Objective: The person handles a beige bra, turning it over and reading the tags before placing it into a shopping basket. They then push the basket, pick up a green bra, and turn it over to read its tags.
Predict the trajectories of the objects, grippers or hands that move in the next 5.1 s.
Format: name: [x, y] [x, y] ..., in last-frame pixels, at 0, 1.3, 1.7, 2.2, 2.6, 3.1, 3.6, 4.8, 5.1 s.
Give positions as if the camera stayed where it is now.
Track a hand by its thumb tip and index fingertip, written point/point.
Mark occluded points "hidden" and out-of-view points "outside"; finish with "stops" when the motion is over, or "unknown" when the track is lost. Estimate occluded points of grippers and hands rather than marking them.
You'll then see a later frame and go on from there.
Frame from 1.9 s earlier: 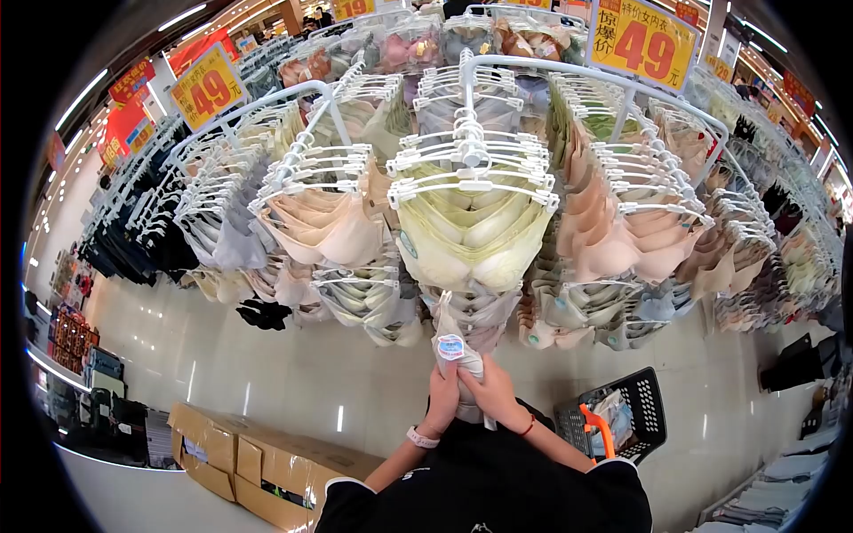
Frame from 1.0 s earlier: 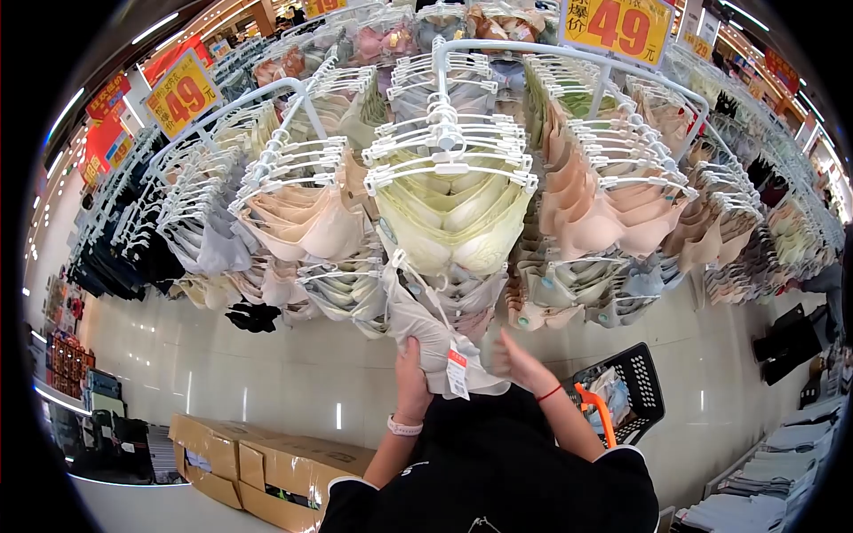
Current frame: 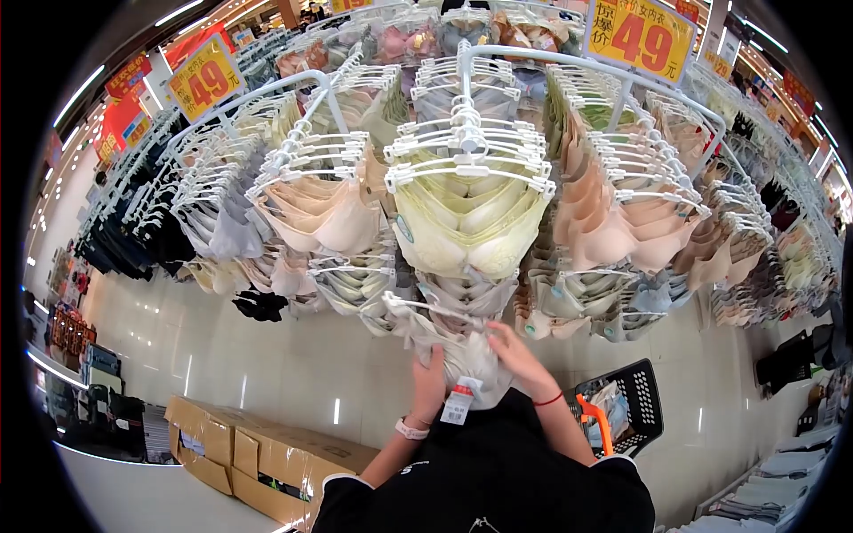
beige bra on a white hanger with tags: [460, 354] [446, 344] [457, 367] [462, 371] [460, 371] [457, 370] [457, 368] [447, 344] [427, 353]
left hand: [438, 343]/[433, 332] [447, 349]/[437, 331] [460, 382]/[445, 355] [466, 384]/[452, 359] [463, 385]/[449, 358] [461, 383]/[447, 358] [461, 380]/[447, 356] [449, 358]/[442, 334] [412, 347]/[412, 327]
right hand: [487, 339]/[484, 329] [484, 336]/[484, 322] [465, 372]/[473, 349] stops

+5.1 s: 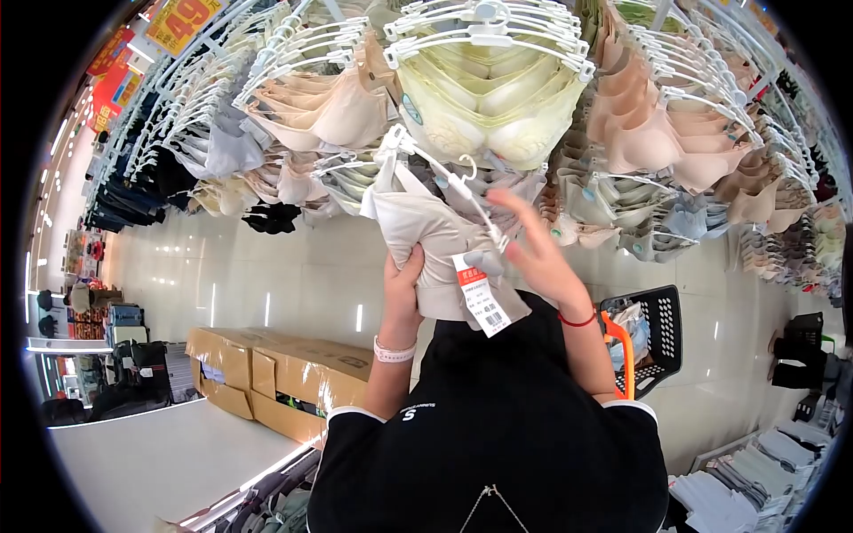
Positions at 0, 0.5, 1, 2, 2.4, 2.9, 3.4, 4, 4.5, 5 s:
beige bra on a white hanger with tags: [437, 251] [467, 249] [491, 264] [478, 226] [487, 242] [455, 241] [450, 239] [458, 236] [450, 215] [457, 223]
left hand: [418, 243]/[419, 219] [425, 231]/[419, 212] [475, 269]/[474, 247] [470, 257]/[450, 228] [492, 247]/[482, 225] [442, 221]/[438, 208] [437, 237]/[434, 218] [409, 223]/[413, 212] [425, 218]/[424, 207] [443, 229]/[442, 211]
right hand: [500, 236]/[496, 205] [506, 217]/[493, 249] [484, 226]/[472, 233] [481, 191]/[496, 219] [503, 169]/[492, 176] [473, 249]/[477, 212] [473, 241]/[468, 215] [513, 216]/[503, 212] [525, 205]/[505, 208] [492, 224]/[475, 220]

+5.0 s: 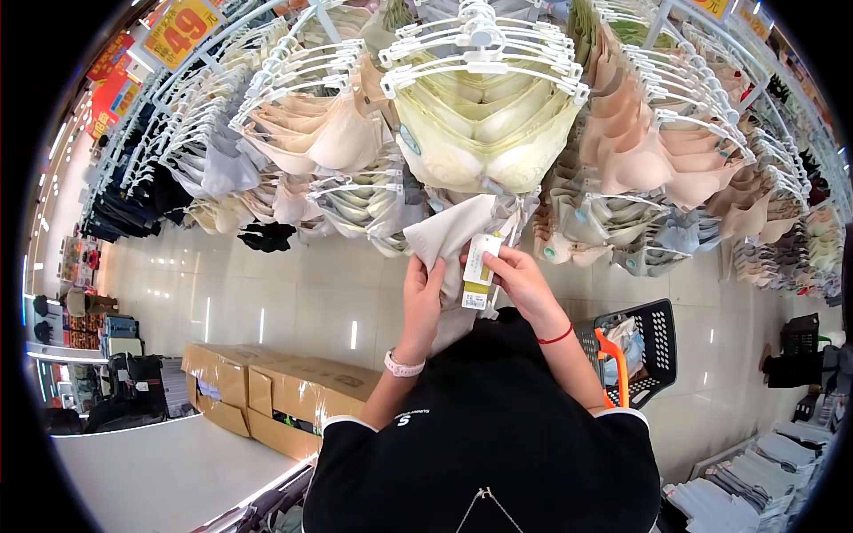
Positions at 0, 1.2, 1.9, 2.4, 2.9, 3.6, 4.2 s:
beige bra on a white hanger with tags: [453, 253] [471, 262] [457, 260] [454, 257] [446, 259] [443, 255] [451, 250]
left hand: [439, 259]/[438, 241] [484, 291]/[470, 271] [440, 288]/[455, 276] [436, 287]/[454, 272] [429, 289]/[448, 276] [425, 286]/[444, 273] [431, 277]/[451, 267]
right hand: [487, 254]/[471, 250] [477, 272]/[475, 257] [457, 320]/[470, 268] [459, 331]/[465, 270] [452, 332]/[455, 272] unknown

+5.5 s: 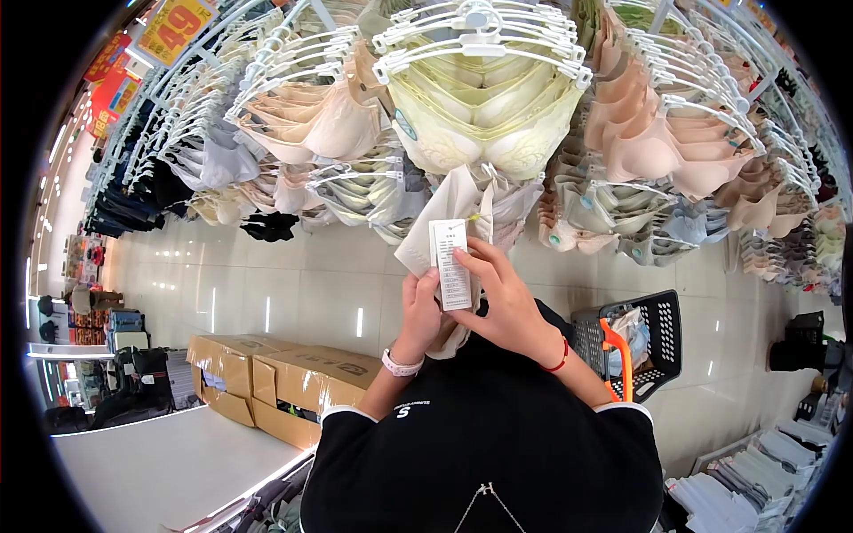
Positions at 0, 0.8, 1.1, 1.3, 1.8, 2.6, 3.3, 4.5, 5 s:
beige bra on a white hanger with tags: [450, 241] [456, 245] [447, 228] [447, 230] [429, 237] [393, 258] [449, 279] [451, 308] [472, 296]
left hand: [431, 266]/[447, 257] [421, 259]/[431, 253] [424, 244]/[438, 234] [430, 243]/[447, 233] [416, 255]/[433, 250] [393, 285]/[404, 281] [449, 359]/[456, 332] [426, 312]/[437, 270] [417, 250]/[440, 248]
right hand: [457, 310]/[459, 252] [530, 235]/[507, 240] [491, 272]/[478, 259] [479, 275]/[465, 258] [479, 256]/[450, 271] [415, 285]/[412, 291] [443, 309]/[449, 290] [487, 313]/[469, 302] [557, 265]/[544, 268]

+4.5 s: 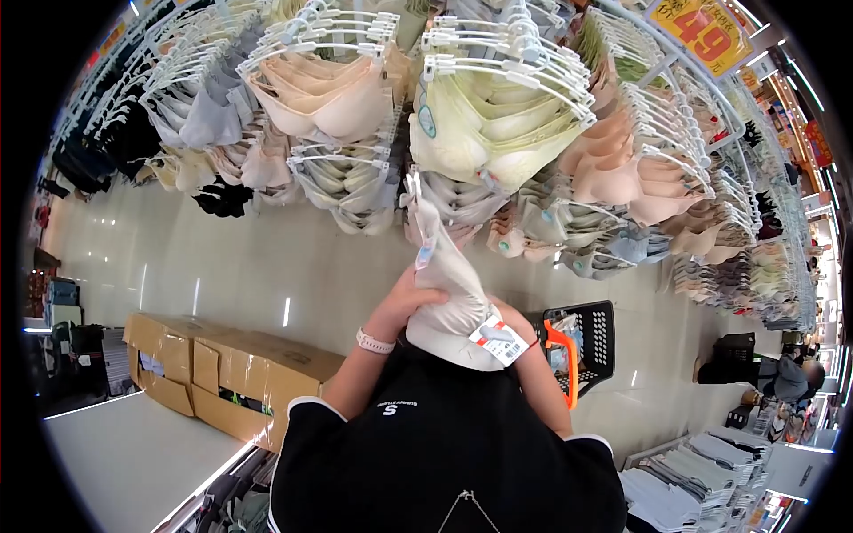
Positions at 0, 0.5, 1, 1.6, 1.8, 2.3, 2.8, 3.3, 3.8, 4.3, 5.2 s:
beige bra on a white hanger with tags: [453, 293] [466, 285] [478, 289] [479, 283] [480, 284] [462, 277] [483, 290] [467, 281] [518, 303] [483, 274] [488, 274]
left hand: [442, 293]/[449, 257] [431, 237]/[447, 238] [469, 257]/[482, 254] [458, 250]/[457, 244] [449, 242]/[458, 244] [469, 256]/[471, 244] [457, 261]/[463, 247] [485, 272]/[490, 260] [483, 296]/[479, 270] [471, 269]/[466, 269] [481, 285]/[478, 270]
right hand: [480, 300]/[460, 290] [536, 265]/[523, 267] [517, 288]/[488, 287] [533, 268]/[522, 268] [547, 266]/[526, 272] [520, 274]/[529, 252] [517, 263]/[503, 262] [507, 259]/[488, 253] [532, 276]/[508, 256] [553, 258]/[518, 243] [540, 252]/[514, 245]

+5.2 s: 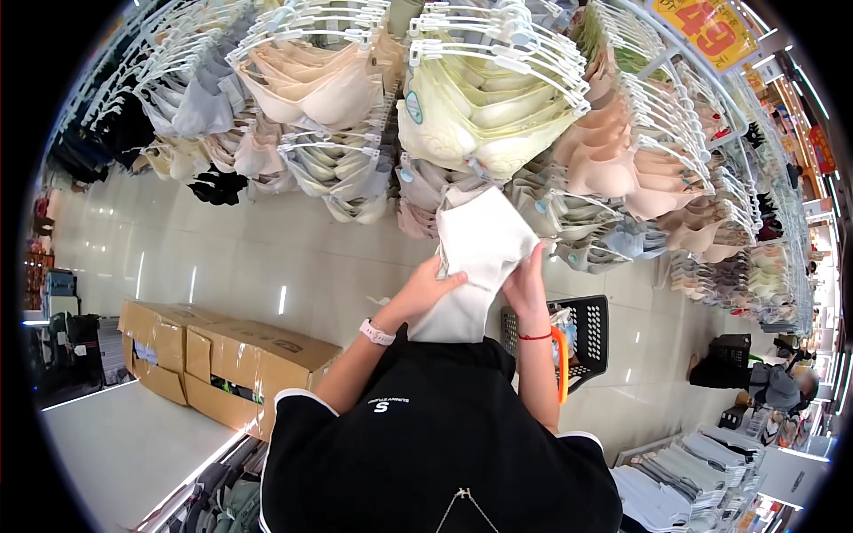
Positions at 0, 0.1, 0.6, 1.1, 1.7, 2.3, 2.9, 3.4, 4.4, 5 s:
beige bra on a white hanger with tags: [473, 264] [460, 269] [451, 273] [462, 271] [432, 254] [441, 272] [440, 263] [448, 285] [566, 329] [566, 329]
black shopping basket with orange handle: [557, 341] [557, 341] [557, 341] [557, 341] [557, 341] [557, 341] [557, 341] [557, 341] [571, 333] [586, 340]
left hand: [465, 275]/[464, 260] [456, 260]/[458, 254] [432, 247]/[446, 254] [465, 275]/[465, 264] [409, 247]/[441, 247] [407, 250]/[442, 242] unknown
right hand: [528, 243]/[502, 235] [501, 260]/[484, 253] [470, 275]/[468, 289] [489, 274]/[480, 266] [443, 303]/[441, 281] [475, 274]/[509, 247] [480, 272]/[466, 265] [501, 274]/[488, 278] [557, 365]/[566, 368] [561, 365]/[562, 371]

